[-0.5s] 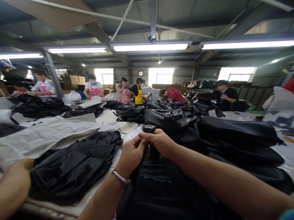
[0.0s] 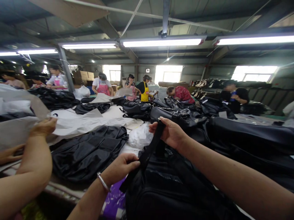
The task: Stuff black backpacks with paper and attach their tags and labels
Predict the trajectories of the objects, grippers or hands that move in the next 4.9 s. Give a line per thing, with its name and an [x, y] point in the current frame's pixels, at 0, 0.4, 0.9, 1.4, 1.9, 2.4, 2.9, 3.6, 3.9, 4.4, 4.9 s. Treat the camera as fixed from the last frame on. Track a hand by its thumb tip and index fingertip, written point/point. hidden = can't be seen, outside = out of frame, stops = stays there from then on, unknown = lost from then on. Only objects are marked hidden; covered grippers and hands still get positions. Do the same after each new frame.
black backpack: [168, 193] [163, 184] [168, 182] [168, 186] [168, 192] [166, 188] [169, 183] [167, 186] [167, 184] [173, 191] [179, 192]
left hand: [142, 163]/[141, 167] [148, 148]/[152, 154] [155, 137]/[157, 143] [155, 137]/[156, 137] [157, 137]/[155, 142] [143, 155]/[148, 162] unknown
right hand: [160, 119]/[155, 125] [157, 121]/[149, 128] [158, 122]/[148, 129] [156, 122]/[149, 129] [153, 121]/[150, 129] [161, 116]/[157, 118] [156, 116]/[153, 121] [142, 145]/[139, 145] [156, 161]/[154, 160] [153, 165]/[154, 145] [153, 165]/[152, 161]

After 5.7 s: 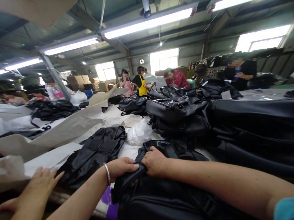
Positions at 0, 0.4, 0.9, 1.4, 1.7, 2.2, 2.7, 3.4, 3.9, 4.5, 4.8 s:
black backpack: [168, 191] [164, 180] [156, 171] [149, 169] [151, 166] [156, 173] [168, 185] [178, 192] stops
white serrated plastic strip: hidden hidden [121, 155] [119, 155] [118, 153] [122, 147] [144, 165] [150, 175] [146, 180] [149, 178] [150, 179]
left hand: [139, 167]/[139, 176] [143, 176]/[143, 178] [139, 176]/[144, 179] [137, 175]/[141, 180] [136, 175]/[139, 181] [134, 170]/[139, 173] [135, 167]/[135, 171] [138, 167]/[135, 172] [137, 171]/[136, 179] [138, 172]/[135, 178] [138, 168]/[136, 174]
right hand: [145, 171]/[146, 167] [149, 179]/[144, 171] [151, 142]/[152, 141] [133, 153]/[131, 153] [130, 153]/[129, 154] [136, 147]/[136, 153] [150, 171]/[144, 171] [146, 176]/[148, 173] [143, 179]/[142, 182] [148, 183]/[146, 175] [149, 178]/[151, 183]

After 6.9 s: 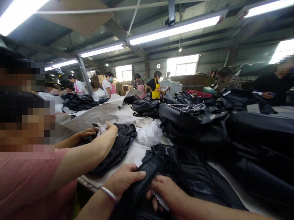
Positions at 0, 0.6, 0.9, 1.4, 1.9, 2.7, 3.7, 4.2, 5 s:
black backpack: [184, 193] [179, 196] stops
white serrated plastic strip: [153, 188] [152, 177] [149, 172] [147, 170] [147, 171] [149, 175] [151, 174] [151, 175] [149, 172]
left hand: [148, 174]/[148, 176] [147, 178]/[147, 177] [146, 179]/[150, 175] [147, 167]/[149, 178] [148, 167]/[150, 177] [148, 170]/[149, 183] [150, 165]/[143, 173] [149, 167]/[144, 171] [150, 172]/[145, 180]
right hand: [147, 181]/[148, 189] [159, 189]/[148, 177] [153, 175]/[152, 181] [147, 170]/[143, 161] [144, 168]/[144, 164] [147, 166]/[144, 167] [151, 171]/[148, 167] [154, 172]/[154, 177] [158, 163]/[153, 163]

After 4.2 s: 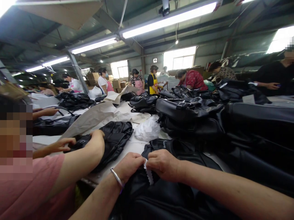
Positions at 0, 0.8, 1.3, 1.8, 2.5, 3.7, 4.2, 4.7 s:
black backpack: [177, 188] [177, 188] [176, 188] [176, 189] [175, 186] [174, 174] stops
white serrated plastic strip: [147, 169] [145, 167] [144, 167] [141, 159] [134, 175] [131, 169] [131, 169] hidden
white serrated plastic strip: hidden hidden hidden hidden hidden hidden [139, 143] [197, 155]
left hand: [145, 162]/[141, 167] [146, 167]/[142, 174] [144, 167]/[142, 175] [139, 157]/[139, 161] [132, 179]/[135, 169] [136, 143]/[135, 142] [141, 140]/[139, 143] [200, 157]/[190, 160]
right hand: [150, 167]/[151, 171] [155, 158]/[150, 158] [143, 162]/[140, 161] [144, 171]/[137, 154] [156, 184]/[149, 177] [147, 182]/[138, 172] [154, 147]/[151, 150] [199, 145]/[191, 148]

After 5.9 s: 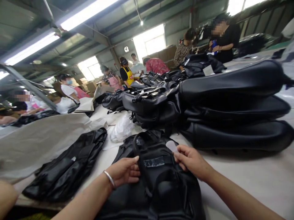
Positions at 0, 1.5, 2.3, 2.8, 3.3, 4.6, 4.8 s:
black backpack: [156, 180] [152, 170] [151, 167] [152, 164] [152, 166] [151, 167] [150, 164]
white serrated plastic strip: [176, 152] [159, 134] [152, 133] [145, 128] [144, 135] [161, 135] [141, 132]
left hand: [140, 158]/[142, 164] [133, 121]/[137, 124] [131, 123]/[133, 124] [134, 127]/[137, 130] [126, 124]/[129, 126] [121, 119]/[123, 119] [122, 119]/[124, 120]
right hand: [173, 153]/[177, 158] [148, 140]/[153, 140] [143, 141]/[148, 144] [132, 137]/[139, 138] [135, 147]/[150, 147] [153, 146]/[155, 147] [134, 140]/[133, 144]

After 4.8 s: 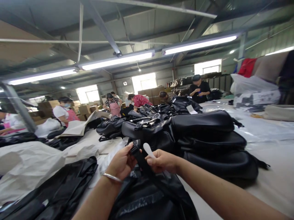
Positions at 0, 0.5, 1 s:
black backpack: [151, 202] [151, 206] [155, 215]
white serrated plastic strip: [152, 155] [151, 169] [160, 186]
left hand: [133, 144]/[136, 146] [133, 151]/[135, 153] [155, 198]/[156, 204]
right hand: [149, 161]/[143, 168] [150, 182]/[153, 184] [157, 189]/[147, 168]

